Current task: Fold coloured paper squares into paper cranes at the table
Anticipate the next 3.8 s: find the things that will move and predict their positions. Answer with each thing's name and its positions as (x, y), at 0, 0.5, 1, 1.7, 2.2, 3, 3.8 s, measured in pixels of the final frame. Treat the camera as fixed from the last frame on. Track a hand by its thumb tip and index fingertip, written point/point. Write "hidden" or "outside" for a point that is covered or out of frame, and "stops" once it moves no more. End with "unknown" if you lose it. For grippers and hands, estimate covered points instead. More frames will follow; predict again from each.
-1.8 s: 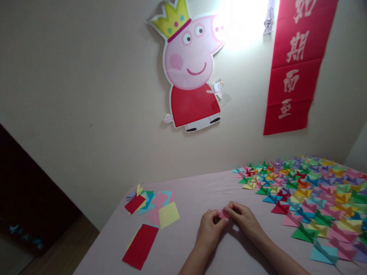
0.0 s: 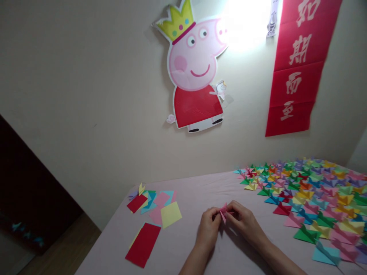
pink paper crane: (223, 212) (256, 193) stops
left hand: (222, 215)/(228, 215) (222, 220)/(227, 212) (222, 219)/(227, 212) (221, 219)/(226, 214) (219, 220)/(226, 214) (204, 215)/(209, 203) (148, 208)/(147, 202)
right hand: (224, 212)/(226, 217) (258, 190)/(260, 195) (258, 188)/(260, 191) (251, 203)/(250, 204) (228, 233)/(236, 243) (226, 236)/(235, 245) (227, 235)/(232, 244)

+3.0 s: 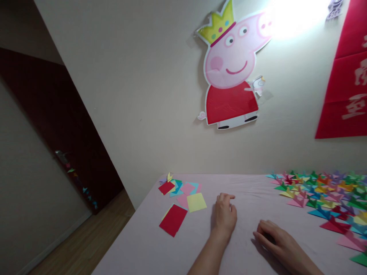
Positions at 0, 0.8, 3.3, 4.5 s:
light blue paper square: (193, 187) (193, 187) (190, 181) (262, 238)
left hand: (230, 207)/(236, 198) (176, 192)/(174, 187) (187, 177)/(185, 174) (259, 260)/(254, 251)
right hand: (254, 230)/(264, 242) (256, 230)/(261, 240) (254, 231)/(263, 241) (271, 238)/(279, 253)

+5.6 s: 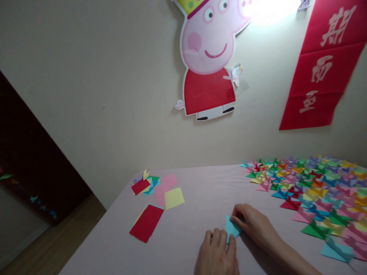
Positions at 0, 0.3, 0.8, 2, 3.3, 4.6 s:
light blue paper square: (232, 228) (232, 227) (235, 224) (235, 226) (233, 227) (234, 218)
left hand: (238, 255)/(232, 235) (242, 257)/(235, 236) (244, 262)/(235, 237) (241, 264)/(238, 241) (226, 267)/(225, 250) (241, 244)/(232, 215)
right hand: (235, 217)/(236, 221) (235, 217)/(235, 221) (238, 230)/(234, 222) (254, 228)/(238, 212) (244, 227)/(236, 215) (247, 220)/(243, 227)

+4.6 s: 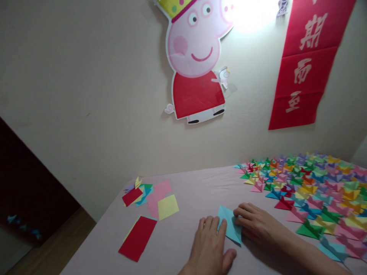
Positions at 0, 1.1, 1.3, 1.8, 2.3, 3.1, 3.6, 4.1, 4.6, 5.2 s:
light blue paper square: (230, 225) (225, 216) (224, 216) (225, 216) (224, 215) (227, 214) (228, 215) (226, 216) (225, 215) (228, 226)
left hand: (238, 253)/(227, 221) (232, 245)/(226, 220) (232, 244)/(227, 219) (231, 244)/(229, 222) (232, 242)/(227, 219) (231, 241)/(227, 223) (231, 243)/(228, 222) (231, 242)/(222, 225) (218, 247)/(211, 228) (237, 264)/(222, 219)
right hand: (242, 226)/(240, 233) (231, 209)/(232, 214) (231, 209)/(231, 214) (231, 209)/(231, 214) (231, 208)/(231, 214) (235, 218)/(227, 209) (244, 210)/(235, 204) (236, 218)/(228, 211) (242, 223)/(228, 212) (244, 227)/(236, 229)

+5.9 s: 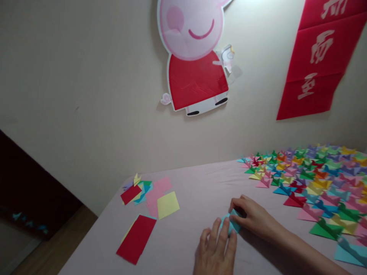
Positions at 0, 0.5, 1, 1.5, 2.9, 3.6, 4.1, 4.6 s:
left hand: (238, 256)/(234, 233) (231, 250)/(234, 234) (229, 249)/(233, 230) (231, 249)/(234, 232) (250, 270)/(235, 231) outside/(237, 239) (224, 232)/(227, 223) (214, 239)/(218, 212)
right hand: (233, 215)/(234, 216) (231, 212)/(232, 216) (233, 212)/(230, 215) (234, 212)/(230, 215) (236, 224)/(230, 217) (248, 222)/(233, 207) (248, 228)/(233, 212) (253, 230)/(234, 209)

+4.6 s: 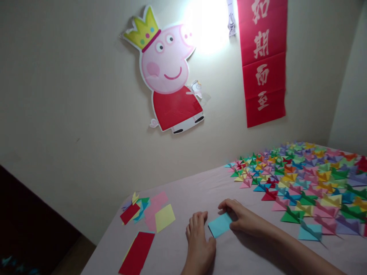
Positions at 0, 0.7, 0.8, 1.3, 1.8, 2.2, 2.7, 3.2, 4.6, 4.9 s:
light blue paper square: (220, 225) (224, 225) (225, 227) (227, 233) (229, 239) (223, 244) (223, 243) (225, 233) stops
left hand: (206, 242)/(209, 216) (210, 236)/(219, 222) (209, 235)/(219, 223) (210, 232)/(220, 218) (215, 235)/(221, 215) (211, 245)/(213, 210) (212, 243)/(218, 225) (225, 246)/(218, 247) (227, 256)/(228, 245) (226, 253)/(226, 244)
right hand: (237, 227)/(221, 211) (235, 235)/(222, 221) (231, 235)/(222, 223) (219, 222)/(234, 231) (215, 231)/(224, 231) (217, 237)/(221, 228) (220, 236)/(219, 228) (236, 229)/(231, 237) (224, 220)/(225, 225) (226, 220)/(226, 225)

